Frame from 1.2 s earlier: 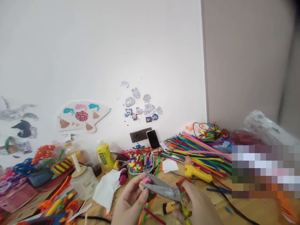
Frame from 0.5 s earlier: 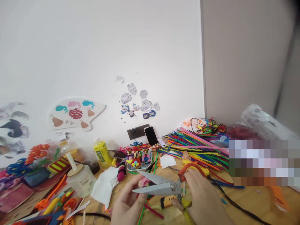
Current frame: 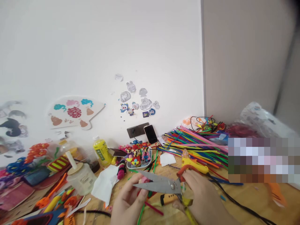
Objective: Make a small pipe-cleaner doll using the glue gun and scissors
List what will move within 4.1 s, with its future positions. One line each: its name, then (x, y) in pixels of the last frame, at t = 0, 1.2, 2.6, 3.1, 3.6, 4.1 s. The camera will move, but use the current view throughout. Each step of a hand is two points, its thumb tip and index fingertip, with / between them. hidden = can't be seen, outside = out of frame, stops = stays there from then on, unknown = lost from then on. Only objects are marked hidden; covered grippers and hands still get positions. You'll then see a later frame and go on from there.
small red pipe-cleaner doll: (144, 183) (147, 177) (166, 213) (165, 210) stops
scissors with red and yellow handles: (172, 186) (184, 162) (209, 160) stops
left hand: (145, 186)/(142, 176) (142, 178)/(141, 170) (167, 218)/(167, 218) (169, 224)/(165, 213) (167, 224)/(164, 215) (167, 223)/(166, 215)
right hand: (177, 195)/(181, 185) (194, 167)/(195, 169) (163, 212)/(160, 200) (163, 210)/(160, 199) (164, 213)/(160, 195) (164, 215)/(161, 199)

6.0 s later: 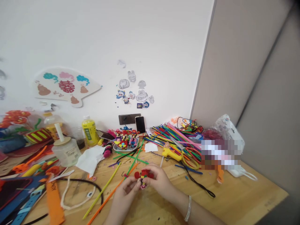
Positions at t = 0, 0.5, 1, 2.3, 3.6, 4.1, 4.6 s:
small red pipe-cleaner doll: (143, 178) (143, 177) (145, 174) (140, 176) (138, 180) (142, 184) (139, 181)
left hand: (143, 182)/(141, 184) (142, 184)/(141, 180) (139, 180)/(140, 180) (138, 180)/(142, 178) (134, 181)/(137, 186) (139, 190)/(142, 178) (135, 182)/(136, 175)
right hand: (141, 181)/(141, 171) (142, 179)/(141, 171) (146, 173)/(145, 168) (145, 174)/(144, 171) (142, 176)/(139, 176) (152, 180)/(144, 180) (148, 180)/(143, 177)

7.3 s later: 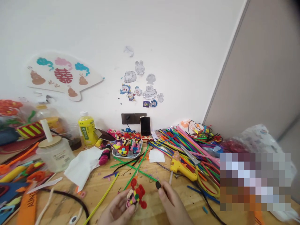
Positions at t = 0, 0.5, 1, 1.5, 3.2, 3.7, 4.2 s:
orange lighter with black top: (160, 188) (158, 198) (157, 205) (156, 205) (154, 206) (156, 203) (157, 203)
right hand: (157, 190)/(154, 189) (158, 193)/(155, 208) (158, 200)/(153, 208) (155, 201)/(151, 214) (154, 207)/(161, 216) (155, 203)/(161, 213) (157, 202)/(163, 212)

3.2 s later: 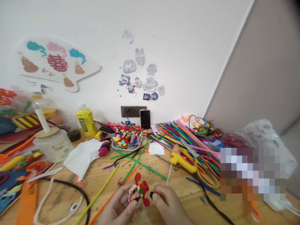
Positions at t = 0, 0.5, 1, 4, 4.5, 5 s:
left hand: (139, 200)/(137, 188) (138, 199)/(138, 187) (134, 194)/(134, 183) unknown

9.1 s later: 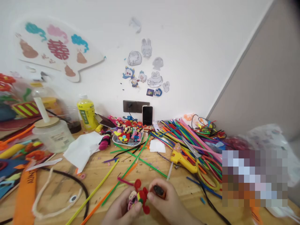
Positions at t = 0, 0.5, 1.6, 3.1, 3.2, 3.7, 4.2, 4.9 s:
small red pipe-cleaner doll: (138, 197) (139, 201) (140, 203) (139, 204) (139, 205) (140, 204) (140, 206) (140, 208)
orange lighter with black top: (159, 191) (163, 200) (163, 205) (164, 209) (164, 210) (163, 207) (164, 211) (162, 213)
left hand: (143, 203)/(146, 198) (142, 204)/(144, 205) (142, 206)/(148, 199) (140, 206)/(144, 208) (141, 207)/(144, 209) (141, 206)/(145, 206) (141, 208)/(145, 209) (142, 208)/(143, 211)
right hand: (148, 195)/(151, 199) (147, 202)/(144, 196) (149, 205)/(144, 198) (148, 211)/(146, 201) (148, 213)/(146, 202) (148, 211)/(144, 198) (148, 213)/(146, 202) (146, 214)/(144, 204)

